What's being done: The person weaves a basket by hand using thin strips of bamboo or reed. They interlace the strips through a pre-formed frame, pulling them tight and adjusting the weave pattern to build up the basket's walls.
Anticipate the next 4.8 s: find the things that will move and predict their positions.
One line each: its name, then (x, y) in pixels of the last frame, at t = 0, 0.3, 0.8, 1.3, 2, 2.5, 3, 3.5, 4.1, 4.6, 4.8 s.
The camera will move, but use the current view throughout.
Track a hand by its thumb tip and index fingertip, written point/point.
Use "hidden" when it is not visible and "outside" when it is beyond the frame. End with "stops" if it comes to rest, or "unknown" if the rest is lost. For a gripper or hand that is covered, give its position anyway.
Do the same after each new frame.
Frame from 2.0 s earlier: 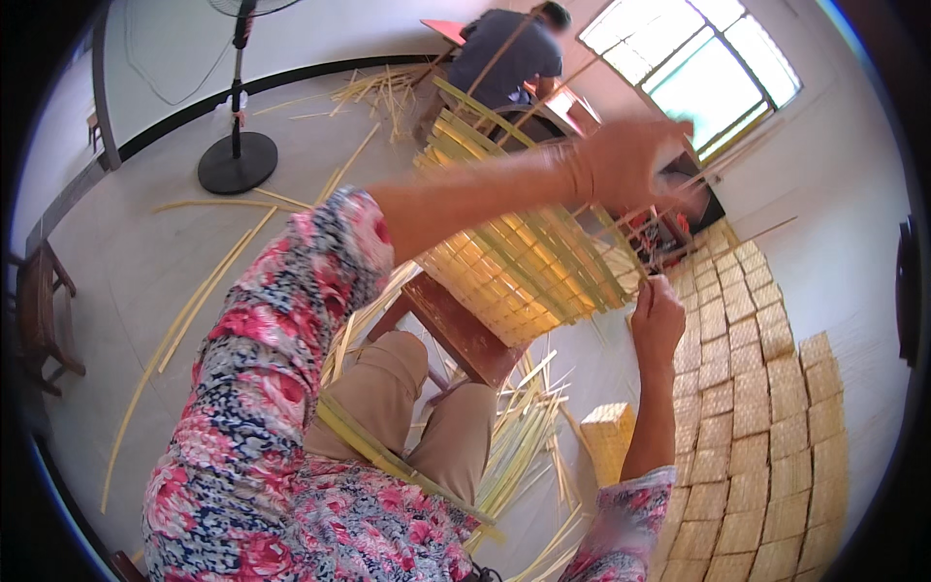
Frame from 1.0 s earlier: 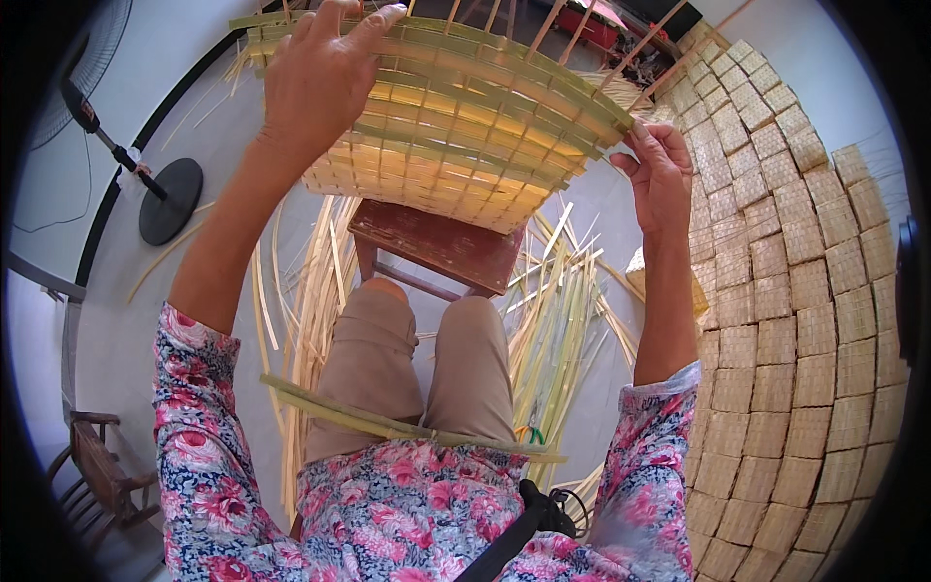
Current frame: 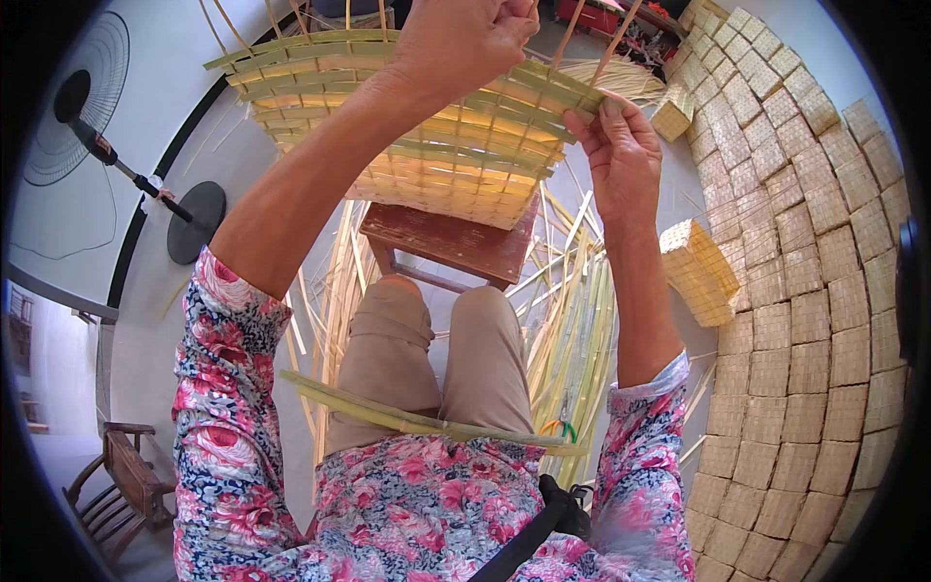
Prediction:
woven bamboo basket: (436, 143) (421, 134) (409, 161) (426, 129) (402, 147) (433, 144) (407, 138) (429, 172) (426, 145) (461, 137) (458, 138)
green bamboo strip: (400, 44) (440, 49) (384, 49) (418, 39) (406, 50) (448, 37) (441, 19) (442, 88) (467, 48) (486, 55) (476, 52)
left hand: (533, 18)/(530, 27) outside (448, 53)/(450, 51) (275, 100)/(253, 87) (246, 78)/(252, 80) (289, 96)/(285, 79) (295, 122)/(305, 128) (314, 134)/(315, 147) (302, 130)/(312, 128) stops
right hand: (614, 103)/(601, 96) (622, 106)/(615, 99) (618, 110)/(613, 103) (632, 107)/(624, 99) (638, 104)/(634, 97) (699, 170)/(722, 148) (492, 51)/(501, 5) (486, 112)/(492, 96) (514, 96)/(519, 54) (684, 149)/(693, 133) (660, 138)/(657, 136)

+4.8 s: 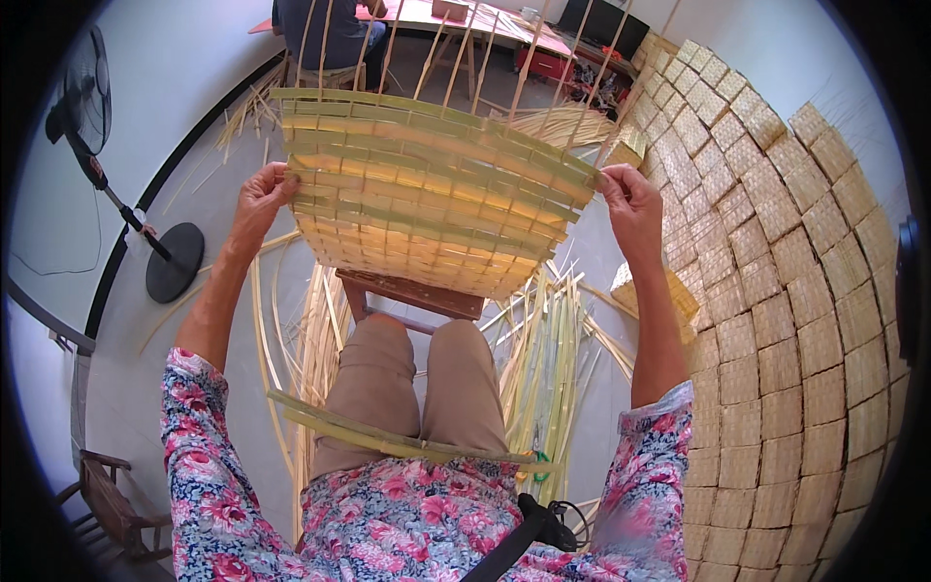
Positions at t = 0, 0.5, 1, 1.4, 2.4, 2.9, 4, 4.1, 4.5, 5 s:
woven bamboo basket: (429, 189) (425, 201) (417, 204) (418, 207) (436, 213) (439, 212) (443, 220) (442, 218) (399, 212) (418, 255)
green bamboo strip: (444, 113) (783, 101) (683, 155) (673, 114) (722, 143) (715, 130) (630, 128) (627, 129) (658, 175) (414, 422)
left hand: (294, 175)/(300, 174) (306, 177)/(309, 173) (312, 53)/(303, 31) (361, 38)/(359, 26) (547, 121)/(549, 114) (618, 147)/(640, 134) (595, 174)/(597, 182) (590, 176)/(590, 183) (582, 118)/(574, 122) (563, 154)/(551, 153)
right hand: (601, 177)/(599, 175) (772, 200)/(766, 199) (643, 201)/(632, 195) (605, 179)/(593, 175) (597, 190)/(586, 181) (581, 190)/(575, 179) (594, 200)/(590, 197) (598, 196)/(592, 193) (734, 279)/(732, 274) (585, 431)/(583, 430)

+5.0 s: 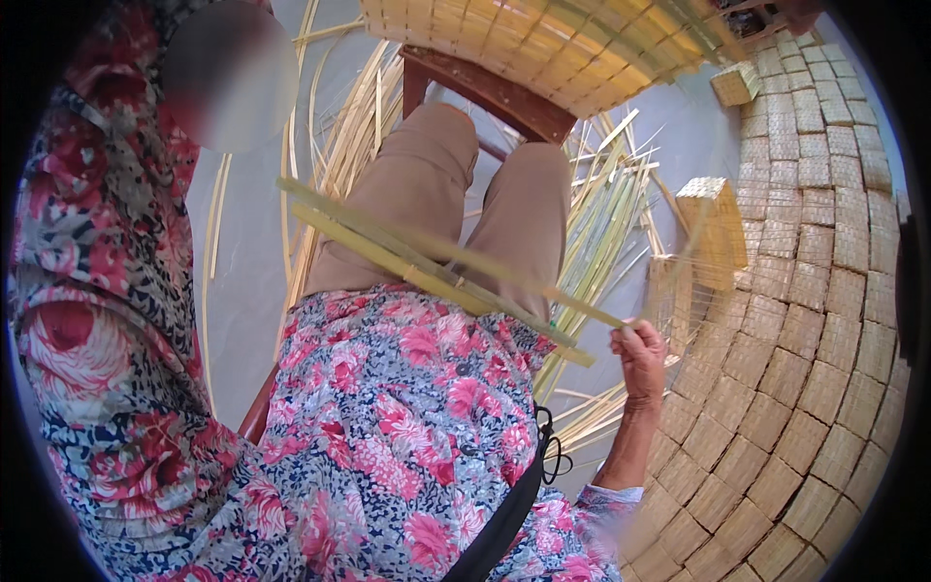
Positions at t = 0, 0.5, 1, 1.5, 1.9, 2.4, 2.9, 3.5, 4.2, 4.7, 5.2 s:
woven bamboo basket: (538, 44) outside outside outside outside outside outside outside outside outside outside
green bamboo strip: (458, 255) (472, 291) stops
green bamboo strip: (429, 276) hidden hidden outside outside outside outside outside outside outside outside
left hand: (778, 38)/(760, 27) (745, 15)/(748, 24) (725, 35)/(734, 37) (717, 24)/(727, 34) unknown
right hand: (626, 331)/(624, 328) (805, 275)/(799, 257) (783, 49)/(775, 41) (750, 26)/(749, 26) (741, 40)/(735, 35) (749, 39)/(742, 32) (749, 51)/(741, 45) (748, 45)/(740, 34) (760, 74)/(747, 59) (760, 94)/(728, 64) (756, 78)/(721, 33)

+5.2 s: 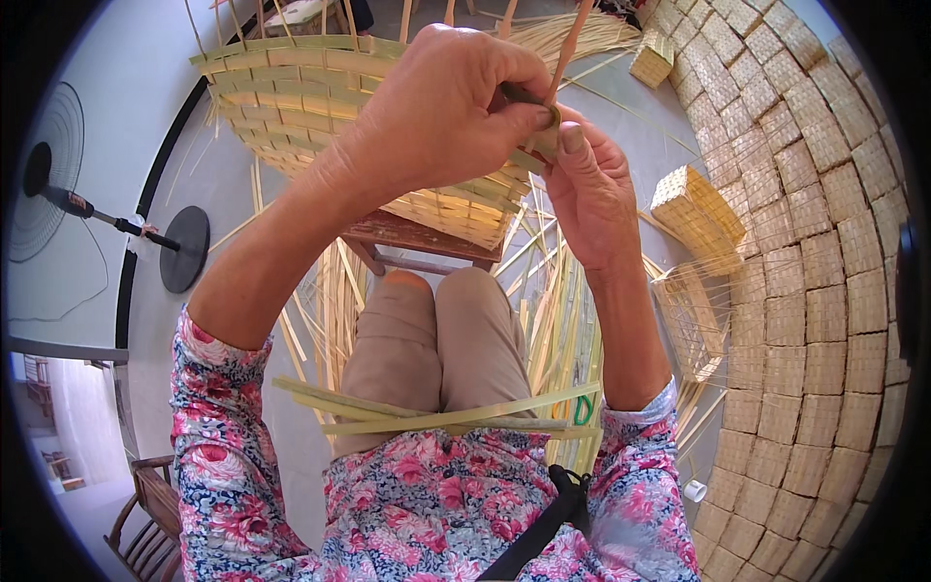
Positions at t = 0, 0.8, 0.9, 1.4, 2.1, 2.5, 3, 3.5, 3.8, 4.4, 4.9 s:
woven bamboo basket: (371, 138) (358, 143) (359, 141) (348, 125) (391, 118) (440, 147) (379, 159) (351, 196) (341, 210) (323, 229) (337, 227)
green bamboo strip: (371, 45) (346, 55) (343, 53) (351, 46) (410, 36) (447, 58) (381, 81) (393, 99) (404, 99) (377, 114) (364, 127)
left hand: (531, 107)/(532, 101) (538, 152)/(533, 45) (541, 149)/(529, 44) (506, 142)/(493, 65) (526, 184)/(546, 110) (242, 146)/(214, 133) (223, 155)/(255, 135) (222, 139)/(274, 117) (221, 140)/(283, 112) (263, 176)/(279, 163) (269, 171)/(282, 164)
right hand: (575, 120)/(528, 93) (531, 115)/(516, 119) (529, 118)/(513, 121) (511, 101)/(502, 128) (572, 127)/(568, 125) (673, 117)/(661, 113) (345, 189)/(324, 150) (264, 134)/(276, 121) (262, 142)/(277, 141) (258, 157)/(259, 167) (272, 223)/(269, 116)

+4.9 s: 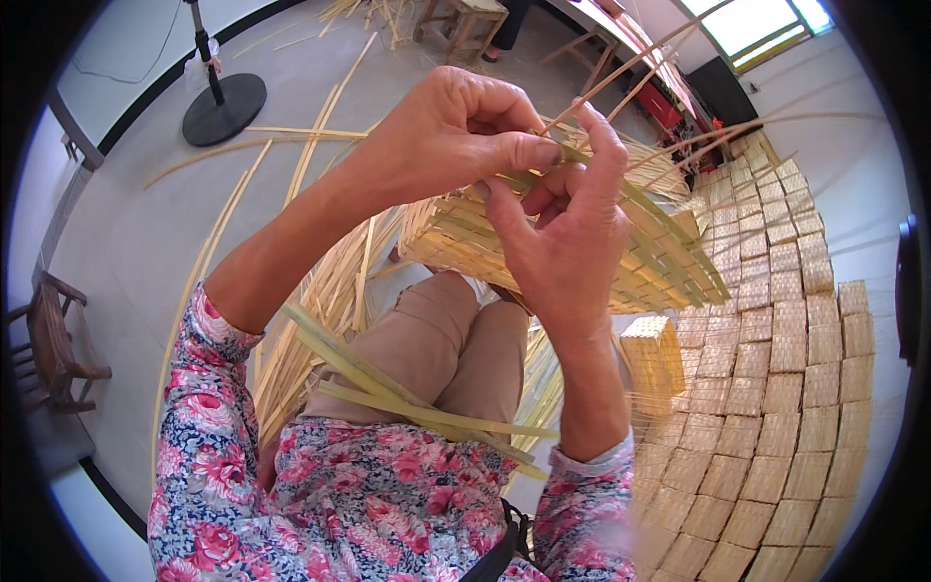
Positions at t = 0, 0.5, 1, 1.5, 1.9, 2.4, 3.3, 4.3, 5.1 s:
woven bamboo basket: (560, 240) (581, 228) (576, 224) (568, 204) (574, 202) (517, 153) (544, 162) (565, 202) (562, 192)
green bamboo strip: (655, 211) (653, 198) (652, 191) (650, 166) (653, 160) (562, 88) (592, 100) (613, 108) (627, 137)
left hand: (545, 151)/(540, 149) (547, 171)/(538, 178) (553, 172)/(544, 179) (560, 156)/(547, 167) (562, 169)/(541, 168) (425, 29)/(433, 25) outside (679, 204)/(700, 208) (657, 179)/(669, 187)
right hand: (490, 183)/(577, 114) (493, 189)/(575, 142) (510, 182)/(572, 143) (551, 203)/(596, 156) (520, 193)/(592, 152) (616, 276)/(638, 257) (691, 220)/(676, 211) (673, 207)/(665, 194) (660, 191)/(655, 191)

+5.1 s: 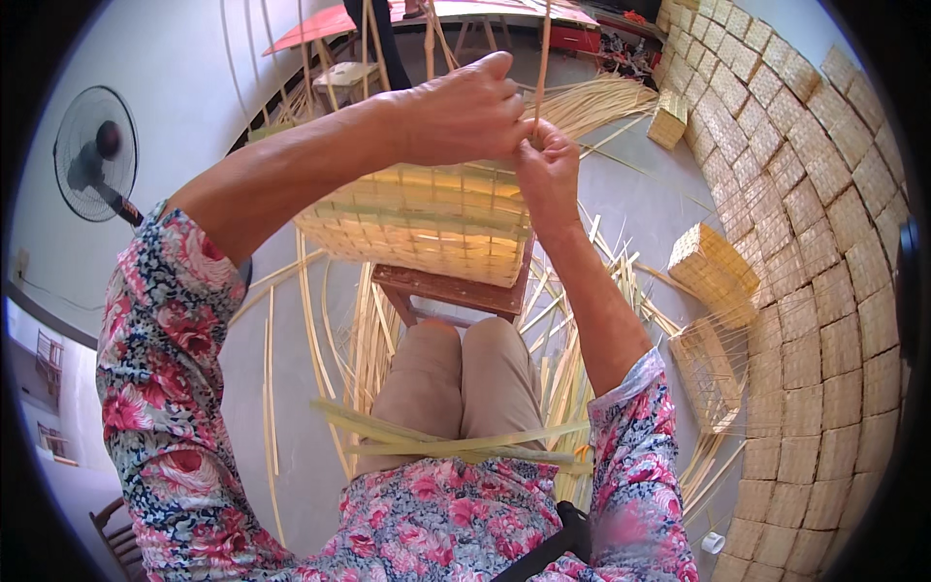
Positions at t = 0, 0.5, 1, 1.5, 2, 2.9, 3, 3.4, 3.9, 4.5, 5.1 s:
woven bamboo basket: (422, 204) (412, 201) (389, 205) (389, 205) (389, 205) (402, 196) (402, 199) (399, 200) (391, 197) (404, 204) (398, 205)
green bamboo strip: (417, 125) (446, 124) (373, 116) (373, 116) (373, 116) (365, 115) (363, 117) (354, 124) (353, 123) (363, 119) (353, 132)
thin bamboo sliver: hidden (471, 116) (479, 137) (441, 153) (434, 175) (475, 141) (475, 141) (469, 140) (455, 118) (460, 109) (466, 110)
left hand: (486, 126)/(496, 123) (429, 128)/(418, 120) (430, 156)/(428, 160) (430, 158)/(429, 157) (415, 199)/(417, 184) (459, 115)/(450, 125) (459, 116)/(450, 125) (455, 122)/(447, 128) (463, 130)/(465, 138) (456, 130)/(467, 129) (447, 123)/(444, 128)
right hand: (504, 131)/(501, 135) (505, 117)/(503, 120) (555, 123)/(558, 118) (459, 158)/(457, 154) (452, 175)/(453, 168) (479, 150)/(487, 150) (480, 152)/(488, 150) (471, 159)/(476, 156) (462, 121)/(451, 117) (481, 117)/(457, 114) (515, 134)/(501, 117)

